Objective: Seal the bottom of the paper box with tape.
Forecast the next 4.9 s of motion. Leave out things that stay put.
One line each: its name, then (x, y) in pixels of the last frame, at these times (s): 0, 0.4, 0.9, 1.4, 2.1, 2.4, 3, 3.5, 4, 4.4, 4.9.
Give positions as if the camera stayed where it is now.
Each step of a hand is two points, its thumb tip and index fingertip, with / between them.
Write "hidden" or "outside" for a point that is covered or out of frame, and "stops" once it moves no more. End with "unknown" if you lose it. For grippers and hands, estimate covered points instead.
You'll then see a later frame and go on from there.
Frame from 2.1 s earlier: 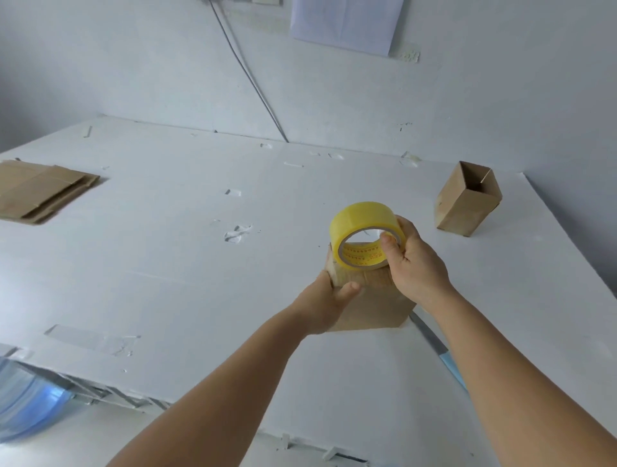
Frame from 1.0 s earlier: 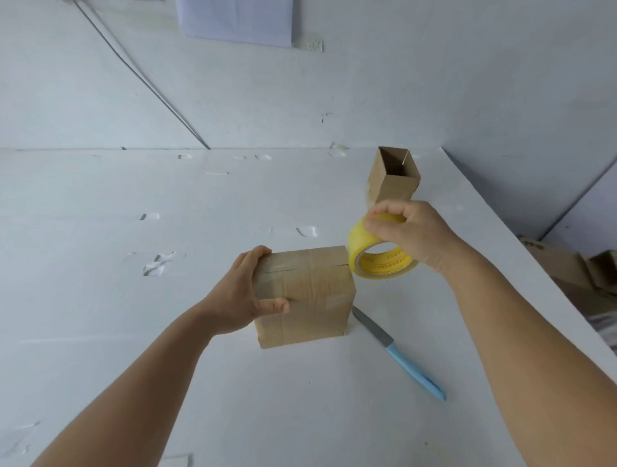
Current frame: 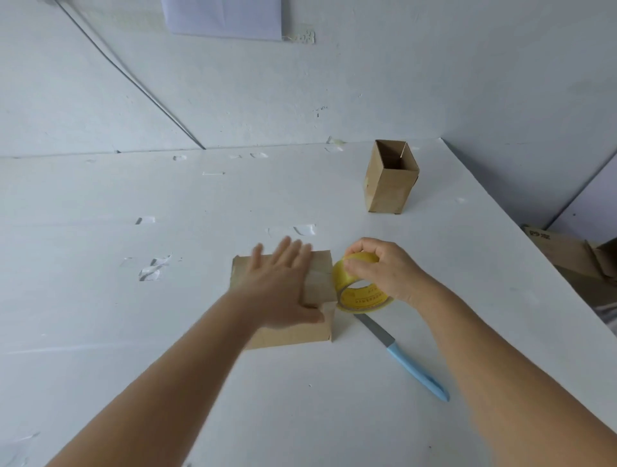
larger brown cardboard box: (284, 299) (264, 305) (259, 313) (278, 322) (278, 322) (278, 322) (278, 322) (278, 322) (278, 322) (281, 326) (280, 319)
yellow tape roll: (362, 282) (349, 288) (362, 308) (366, 303) (371, 282) (376, 277) (377, 273) (377, 270) (380, 259) (380, 263) (366, 212)
knife with blue handle: (400, 355) (400, 355) (400, 355) (400, 355) (400, 355) (386, 345) (401, 339) (390, 342) (395, 351) stops
left hand: (322, 312)/(308, 238) (326, 310)/(327, 246) (327, 313)/(321, 256) (336, 285)/(353, 266) (349, 281)/(356, 285) (351, 279)/(359, 277) (352, 276)/(362, 269) (355, 275)/(363, 269) (357, 270)/(363, 261) (358, 276)/(361, 264) (349, 234)/(348, 226)
right hand: (343, 262)/(345, 262) (332, 262)/(333, 267) (340, 293)/(343, 290) (361, 275)/(354, 281) (364, 301)/(404, 262) (390, 349)/(387, 339) (402, 331)/(377, 303) (368, 329)/(354, 303) (355, 316)/(361, 306) (326, 275)/(318, 285) (322, 281)/(317, 291)

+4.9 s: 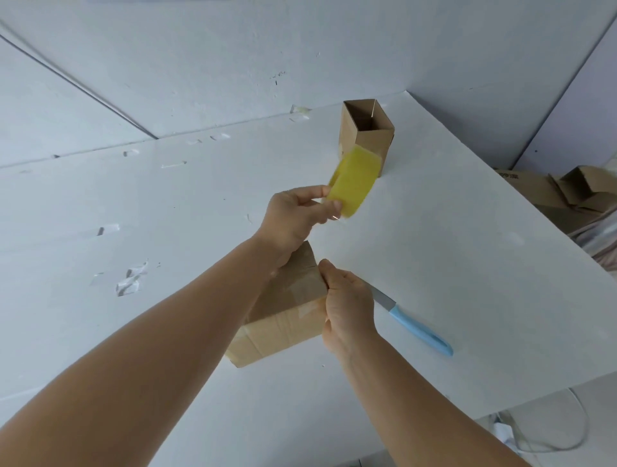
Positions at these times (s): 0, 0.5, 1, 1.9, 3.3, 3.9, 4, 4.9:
yellow tape roll: (354, 181) (294, 198) (286, 198) (291, 202) (350, 238) (341, 247) (340, 247) (340, 259)
left hand: (339, 207)/(336, 199) (280, 230)/(278, 220) (279, 223)/(276, 216) (265, 239)/(269, 220) (230, 240)/(226, 242) (229, 247)/(233, 245) (230, 248)/(234, 246) (247, 234)/(258, 236)
right hand: (319, 261)/(315, 272) (312, 256)/(308, 275) (306, 254)/(296, 240) (299, 182)/(300, 162) (331, 204)/(340, 205) (327, 212)/(335, 215) (327, 216)/(334, 218) (330, 227)/(335, 231)

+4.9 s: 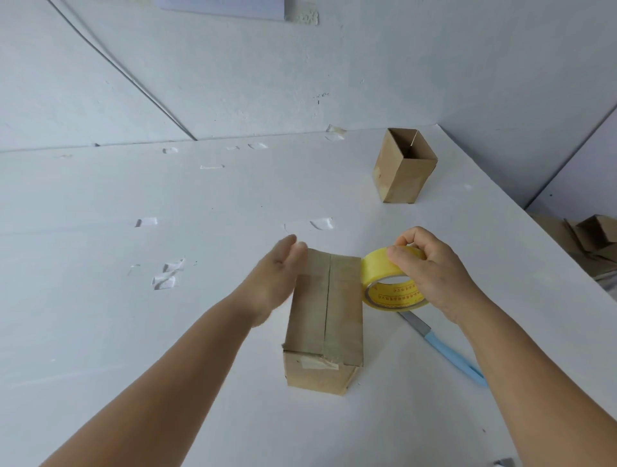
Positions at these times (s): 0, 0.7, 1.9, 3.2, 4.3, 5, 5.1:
larger brown cardboard box: (324, 321) (313, 328) (320, 331) (320, 331) (332, 334) (322, 335) (318, 338)
yellow tape roll: (395, 279) (373, 268) (397, 271) (401, 263) (403, 249) (328, 207) (330, 211)
knife with blue handle: (439, 345) (439, 345) (439, 345) (404, 308) (449, 363) stops
left hand: (307, 244)/(312, 247) (355, 274)/(344, 242) (373, 272)/(381, 274) (379, 269)/(386, 263) (385, 261)/(384, 252) (324, 236)/(326, 227) (324, 240)/(327, 230)
right hand: (388, 247)/(393, 251) (376, 236)/(377, 254) (385, 275)/(415, 222) (416, 307)/(388, 281) (353, 266)/(344, 279) (342, 279)/(341, 302) (336, 297)/(344, 316)

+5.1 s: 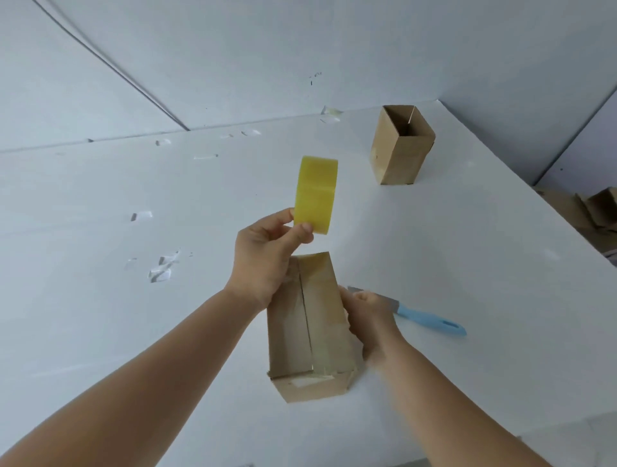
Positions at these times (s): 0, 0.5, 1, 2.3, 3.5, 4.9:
larger brown cardboard box: (310, 325) (319, 304) (322, 316) (322, 316) (322, 313) (315, 309)
yellow tape roll: (315, 195) (310, 162) (355, 211) (408, 299) (393, 313) (406, 309)
left hand: (311, 225)/(313, 215) (309, 196)/(312, 184) (322, 241)/(331, 228) (268, 326)/(263, 313) (267, 357)/(306, 318) (390, 308)/(373, 276)
right hand: (328, 283)/(338, 302) (329, 241)/(309, 248) (387, 182)/(349, 173) (380, 277)/(393, 270) (366, 295)/(380, 290) (381, 293)/(399, 291)

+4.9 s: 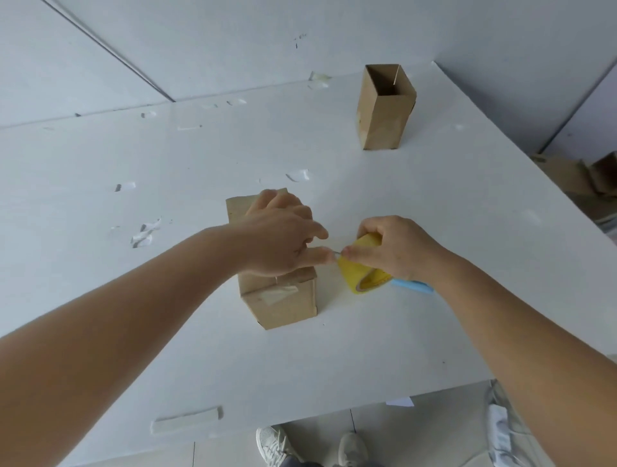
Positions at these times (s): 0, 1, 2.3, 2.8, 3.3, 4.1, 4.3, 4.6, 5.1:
yellow tape roll: (364, 264) (374, 233) (373, 234) (373, 220) (371, 220) (352, 170) (348, 169) (370, 183) (384, 183)
knife with blue handle: (400, 282) (380, 277) (336, 307) (339, 283) (349, 316) stops
left hand: (340, 259)/(334, 233) (346, 249)/(355, 244) (349, 248)/(358, 240) (350, 236)/(357, 232) (351, 235)/(357, 228) (341, 198)/(344, 187) (339, 195)/(340, 185) (350, 196)/(353, 190) (366, 202)/(362, 188)
right hand: (339, 249)/(359, 248) (388, 278)/(375, 266) (385, 296)/(341, 254) (374, 305)/(351, 261) (312, 240)/(311, 255) (326, 257)/(317, 245) (318, 269)/(302, 267) (359, 221)/(370, 197) (377, 214)/(377, 212)

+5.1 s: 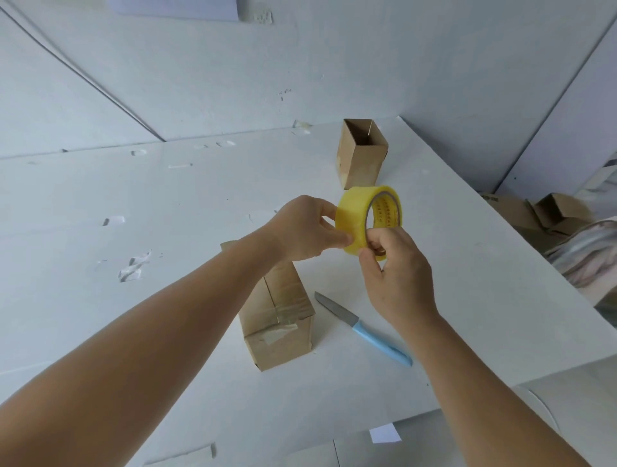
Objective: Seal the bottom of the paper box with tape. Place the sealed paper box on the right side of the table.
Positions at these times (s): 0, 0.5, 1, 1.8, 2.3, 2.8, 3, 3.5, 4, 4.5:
larger brown cardboard box: (274, 306) (274, 306) (263, 296) (261, 299) (253, 300) (259, 294) (256, 280) (235, 207) (262, 183) (317, 161)
yellow tape roll: (369, 221) (368, 241) (386, 287) stops
left hand: (355, 237)/(350, 225) (338, 275)/(315, 263) (290, 327)/(299, 282) (259, 318)/(261, 277) (247, 303)/(242, 273) (238, 254)/(234, 243) (233, 247)/(227, 228) (235, 233)/(219, 217) (240, 222)/(247, 185) (295, 179)/(301, 164)
right hand: (364, 248)/(364, 246) (370, 258)/(366, 259) (324, 286)/(328, 260) (270, 318)/(289, 268) (283, 302)/(281, 268) (258, 254)/(262, 235) (260, 256)/(254, 232) (251, 223)/(276, 198) (280, 217)/(287, 180) (331, 190)/(334, 173)

